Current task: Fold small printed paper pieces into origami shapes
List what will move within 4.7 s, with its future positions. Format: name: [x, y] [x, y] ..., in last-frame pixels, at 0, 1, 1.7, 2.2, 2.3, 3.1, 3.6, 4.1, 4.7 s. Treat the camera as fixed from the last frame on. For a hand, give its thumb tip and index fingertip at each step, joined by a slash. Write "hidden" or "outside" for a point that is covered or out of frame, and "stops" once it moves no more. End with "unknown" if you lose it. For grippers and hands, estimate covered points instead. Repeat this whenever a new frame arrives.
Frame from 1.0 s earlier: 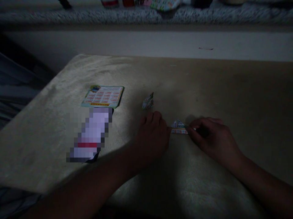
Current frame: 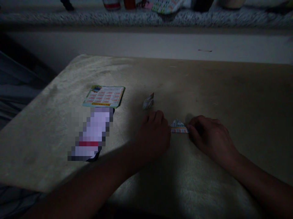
folded printed paper: [178, 127] [180, 125] [186, 123] [187, 121] [188, 121] [187, 122] [184, 125] [182, 126] [185, 127]
left hand: [168, 128]/[164, 126] [177, 130]/[175, 123] [179, 127]/[178, 122] [177, 129]/[176, 126] [177, 127]/[174, 126] [177, 125]/[169, 131] [187, 134]/[172, 120] [190, 137]/[174, 121] [191, 136]/[172, 126]
right hand: [189, 127]/[192, 129] [189, 127]/[191, 128] [204, 120]/[210, 121] [201, 129]/[203, 132] [201, 129]/[204, 134] [200, 126]/[209, 136] [197, 129]/[208, 140] [195, 130]/[206, 141] [187, 139]/[190, 143]

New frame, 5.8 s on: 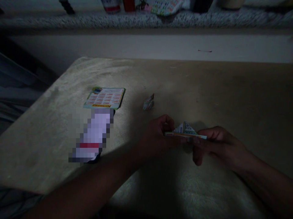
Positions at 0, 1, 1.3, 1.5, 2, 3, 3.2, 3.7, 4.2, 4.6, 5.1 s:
folded printed paper: [185, 130] [191, 132] [193, 131] [192, 130] [196, 129] [197, 126] [197, 125] [195, 127] [197, 131] stops
left hand: [191, 142]/[171, 130] [194, 143]/[177, 133] [191, 141]/[176, 127] [192, 143]/[176, 127] [190, 139]/[173, 122] [182, 129]/[180, 127] [182, 129]/[182, 128] [183, 132]/[180, 139] [186, 140]/[175, 148] [189, 138]/[181, 153] [192, 139]/[183, 153]
right hand: [193, 141]/[194, 153] [190, 142]/[195, 150] [191, 140]/[197, 149] [190, 140]/[194, 149] [192, 136]/[196, 146] [193, 132]/[197, 142] [192, 132]/[196, 141] [191, 133]/[195, 142] [193, 139]/[193, 145] [194, 142]/[193, 148] [195, 142]/[192, 145]

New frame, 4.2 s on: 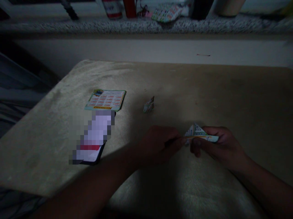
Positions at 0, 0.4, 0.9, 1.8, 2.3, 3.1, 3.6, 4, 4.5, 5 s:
folded printed paper: [196, 133] [196, 135] [197, 134] [192, 136] [186, 128] [188, 140] [183, 147] [176, 146] [183, 143] [179, 150]
left hand: [185, 142]/[174, 149] [188, 140]/[180, 155] [191, 141]/[182, 155] [184, 145]/[177, 153] [182, 131]/[176, 146] [178, 141]/[181, 141] [169, 138]/[187, 137] [172, 154]/[179, 146] [177, 144]/[175, 146] [183, 144]/[180, 150]
right hand: [193, 141]/[193, 147] [193, 144]/[193, 150] [194, 143]/[191, 147] [189, 144]/[191, 150] [199, 136]/[197, 141] [210, 142]/[205, 140] [198, 151]/[192, 145] [187, 151]/[190, 145] [190, 142]/[192, 141] [186, 143]/[187, 147]

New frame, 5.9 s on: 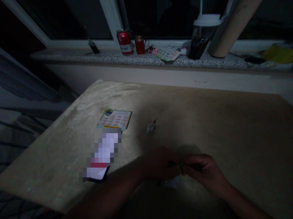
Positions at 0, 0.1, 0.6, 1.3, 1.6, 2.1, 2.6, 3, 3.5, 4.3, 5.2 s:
folded printed paper: [174, 179] [176, 176] [178, 176] [175, 159] [175, 151] [177, 154] [178, 150] [179, 149] [180, 150] [180, 148] [176, 147]
left hand: [180, 170]/[176, 175] [179, 170]/[175, 175] [178, 167]/[171, 172] [176, 149]/[173, 156] [176, 140]/[172, 146] [181, 145]/[175, 150] [179, 140]/[175, 146] [179, 141]/[176, 145] [182, 154]/[181, 152] [185, 160]/[179, 154] [183, 156]/[177, 153]
right hand: [182, 167]/[182, 172] [183, 167]/[182, 172] [182, 167]/[186, 168] [178, 149]/[180, 150] [180, 142]/[181, 142] [182, 145]/[184, 145] [180, 146]/[184, 148] [179, 152]/[182, 150] [185, 153]/[184, 151] [185, 158]/[188, 161] [183, 160]/[186, 161]

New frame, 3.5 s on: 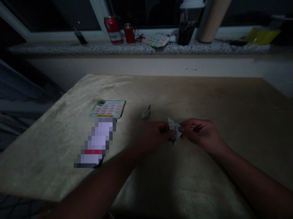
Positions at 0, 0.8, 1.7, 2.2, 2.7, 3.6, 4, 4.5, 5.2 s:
folded printed paper: [174, 130] [174, 129] [170, 128] [172, 129] [174, 132] [176, 137] [177, 141] [175, 131] [177, 134]
left hand: [176, 133]/[176, 133] [179, 138]/[174, 134] [177, 134]/[172, 133] [179, 140]/[174, 132] [180, 146]/[178, 137] [173, 129]/[173, 136] [174, 134]/[177, 137] [173, 127]/[175, 128] [176, 134]/[177, 125]
right hand: [179, 130]/[178, 130] [180, 137]/[183, 139] [178, 138]/[181, 139] [180, 136]/[182, 139] [182, 131]/[182, 130] [180, 134]/[182, 137] [178, 133]/[178, 136] [181, 127]/[180, 130] [178, 136]/[177, 132]

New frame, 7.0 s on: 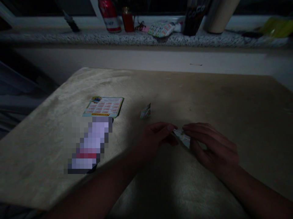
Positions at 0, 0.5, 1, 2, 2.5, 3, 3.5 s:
folded printed paper: [183, 138] [184, 136] [186, 135] [188, 134] [191, 138] [188, 134] [186, 142]
left hand: [173, 127]/[176, 130] [174, 127]/[175, 131] [175, 128]/[174, 138] [180, 139]/[180, 131] [182, 138]/[181, 136] [180, 140]/[179, 124] [179, 145]/[180, 146]
right hand: [191, 140]/[185, 135] [190, 143]/[187, 146] [183, 145]/[178, 143] [185, 163]/[177, 138] [181, 148]/[178, 145] [183, 145]/[180, 146] [183, 155]/[181, 155]

